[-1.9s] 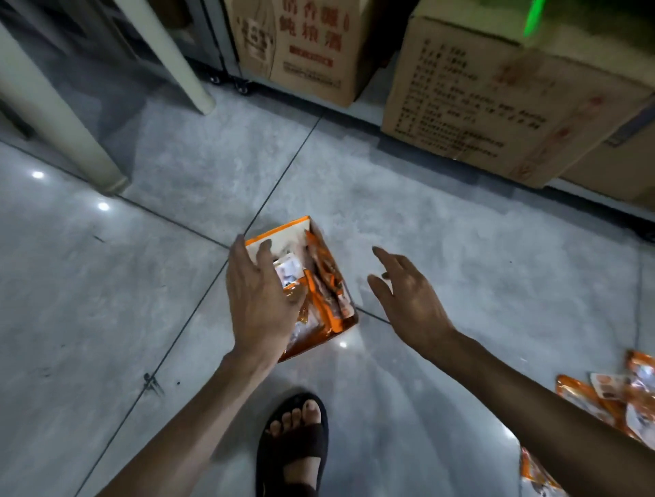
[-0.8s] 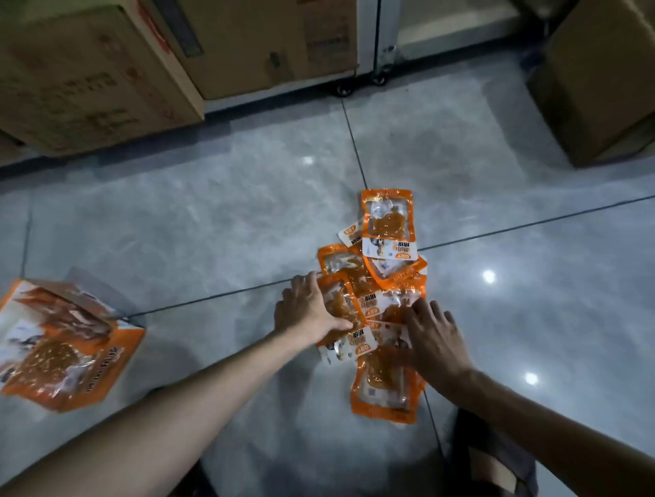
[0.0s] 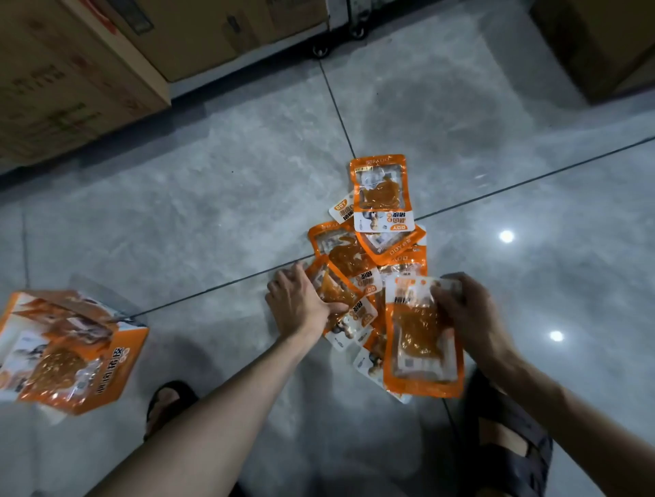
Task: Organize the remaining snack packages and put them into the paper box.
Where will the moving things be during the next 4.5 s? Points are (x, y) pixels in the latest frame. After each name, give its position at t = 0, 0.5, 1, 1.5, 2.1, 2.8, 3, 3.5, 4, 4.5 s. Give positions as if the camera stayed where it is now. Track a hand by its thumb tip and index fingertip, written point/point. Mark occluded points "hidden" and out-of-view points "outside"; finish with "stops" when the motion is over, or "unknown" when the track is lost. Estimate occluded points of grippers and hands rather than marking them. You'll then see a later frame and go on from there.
orange snack packet: (338, 299) (325, 302) (315, 309) (233, 275) (110, 321) outside outside (5, 401) (17, 389) (47, 286)
bunch of orange snack packets: (423, 333) (402, 347) (398, 352) (307, 293) (6, 246) outside outside (15, 377) outside (24, 369)
left hand: (349, 305)/(301, 271) (331, 308)/(289, 275) (289, 294)/(275, 288) (199, 249)/(224, 252) (5, 256)/(30, 255) outside outside outside outside outside
right hand: (435, 291)/(432, 290) (393, 350)/(431, 297) (400, 325)/(404, 310) (296, 245)/(295, 239) outside/(53, 156) outside outside (10, 385)/outside outside outside

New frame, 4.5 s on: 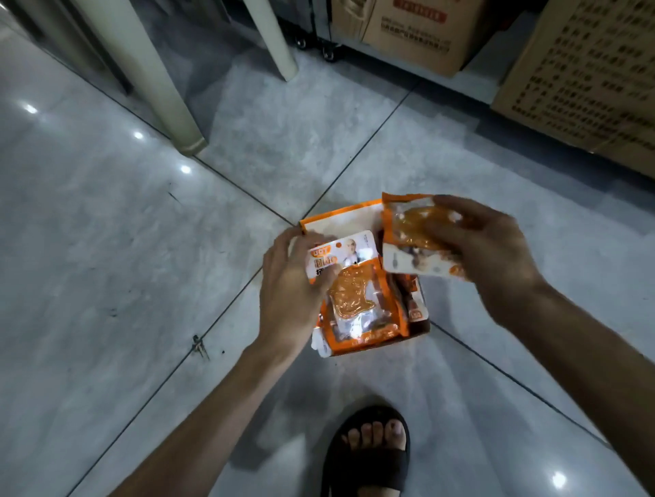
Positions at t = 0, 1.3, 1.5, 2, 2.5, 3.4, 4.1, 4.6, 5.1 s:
orange snack packet: (425, 236) (355, 292) (372, 293) (353, 299) stops
left hand: (336, 261)/(319, 231) (356, 276)/(306, 228) (393, 269)/(360, 217) outside outside outside outside outside outside
right hand: (424, 221)/(428, 194) (357, 318)/(371, 241) (423, 291)/(433, 249) outside outside outside outside outside outside

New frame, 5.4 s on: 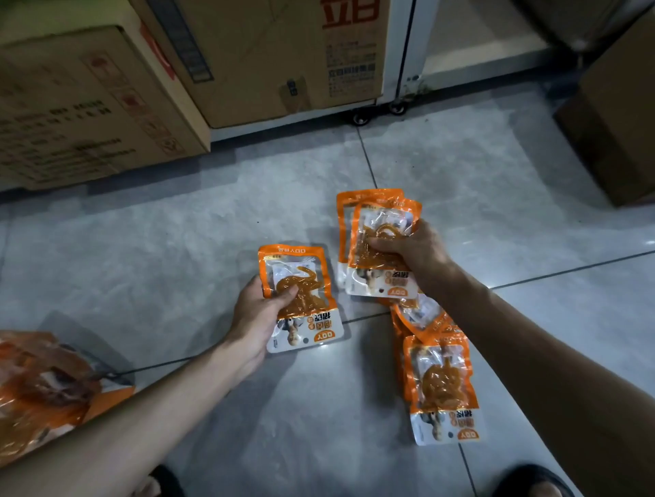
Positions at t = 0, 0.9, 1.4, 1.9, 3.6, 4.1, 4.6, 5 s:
orange and white paper box: (56, 389) (56, 389) (56, 389) (60, 385) hidden (74, 389) (17, 410) (18, 413)
orange snack packet: (299, 297) outside outside outside stops
bunch of orange snack packets: (379, 246) outside outside outside (4, 378) (2, 382) outside outside
left hand: (298, 290)/(293, 276) outside outside outside unknown
right hand: (367, 246)/(376, 235) outside outside outside/(17, 291) (33, 366)/(47, 337) (30, 367)/(46, 340) (23, 373)/(39, 345) (9, 378)/(23, 347)

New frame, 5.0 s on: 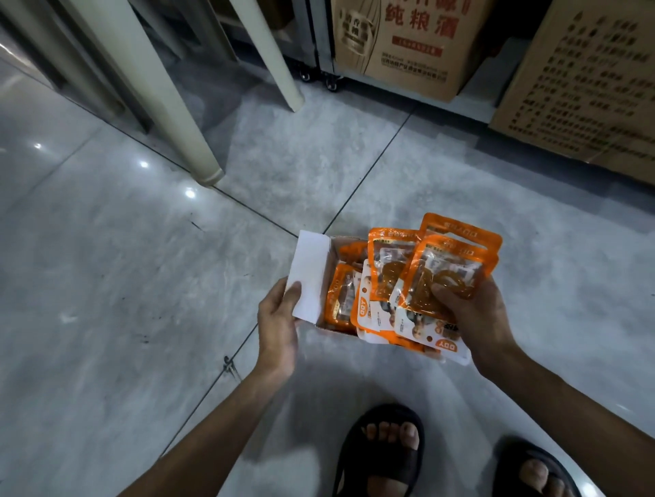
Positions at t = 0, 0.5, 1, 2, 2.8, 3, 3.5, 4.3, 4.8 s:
orange and white paper box: (370, 292) (371, 292) (375, 297) (387, 298) (378, 301) (379, 305) (387, 298) stops
bunch of orange snack packets: (438, 285) (421, 282) (377, 284) (441, 283) (378, 279) (351, 238) (346, 274) (334, 285) (334, 280)
left hand: (301, 285)/(309, 275) (292, 286)/(307, 272) (307, 290)/(311, 266) (377, 366)/(323, 243) (310, 303)/(309, 267) (304, 306)/(306, 266) (326, 288)/(311, 264) (305, 305)/(303, 267) (356, 306)/(312, 263)
right hand: (435, 283)/(446, 263) (421, 280)/(421, 264) (360, 274)/(367, 269) (439, 266)/(430, 272) (359, 260)/(358, 265) (343, 225)/(337, 229) (328, 272)/(352, 272) (341, 254)/(343, 253) (352, 237)/(369, 251)

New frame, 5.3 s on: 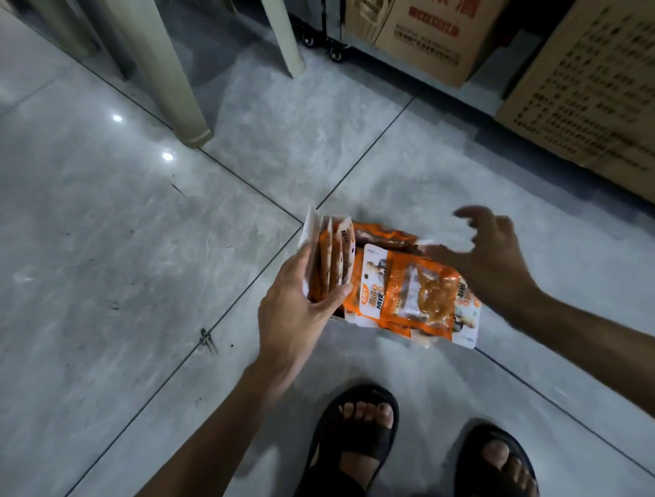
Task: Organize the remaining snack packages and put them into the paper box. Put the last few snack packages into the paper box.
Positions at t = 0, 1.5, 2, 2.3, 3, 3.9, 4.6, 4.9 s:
orange and white paper box: (379, 279) (368, 275) (369, 274) (360, 261) stops
orange snack packet: (430, 299) (397, 287) (396, 291) stops
orange snack packet: hidden hidden hidden outside outside outside outside (634, 377)
left hand: (354, 283)/(313, 237) (352, 282)/(323, 234) (371, 269)/(350, 231) (571, 323)/(563, 280) outside outside outside outside
right hand: (425, 263)/(452, 227) (352, 288)/(383, 244) (407, 283)/(428, 252) (589, 344)/(579, 328) outside outside outside outside

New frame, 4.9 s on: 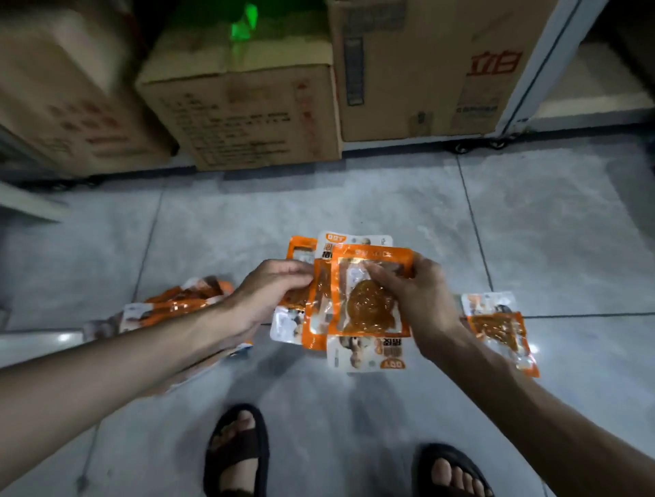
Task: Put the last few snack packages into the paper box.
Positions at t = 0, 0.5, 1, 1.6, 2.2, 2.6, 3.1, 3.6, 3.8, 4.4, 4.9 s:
orange snack packet: (295, 292) (106, 337) outside outside outside outside outside outside outside outside outside
orange snack packet: (370, 305) (85, 330) (67, 310) (61, 372) (22, 396) (53, 376) stops
orange snack packet: (333, 287) (117, 320) outside outside outside outside outside (3, 331) (48, 312) (66, 333) (63, 334)
left hand: (309, 281)/(323, 279) (135, 312)/(140, 304) outside outside outside outside outside outside outside outside outside
right hand: (372, 267)/(377, 265) (135, 287)/(148, 284) (119, 284)/(131, 268) (96, 352)/(111, 350) (41, 408)/(93, 335) (88, 328)/(98, 334) (5, 314)/(26, 289) outside (22, 277)/(35, 280) (42, 300)/(51, 303) (31, 306)/(47, 311)

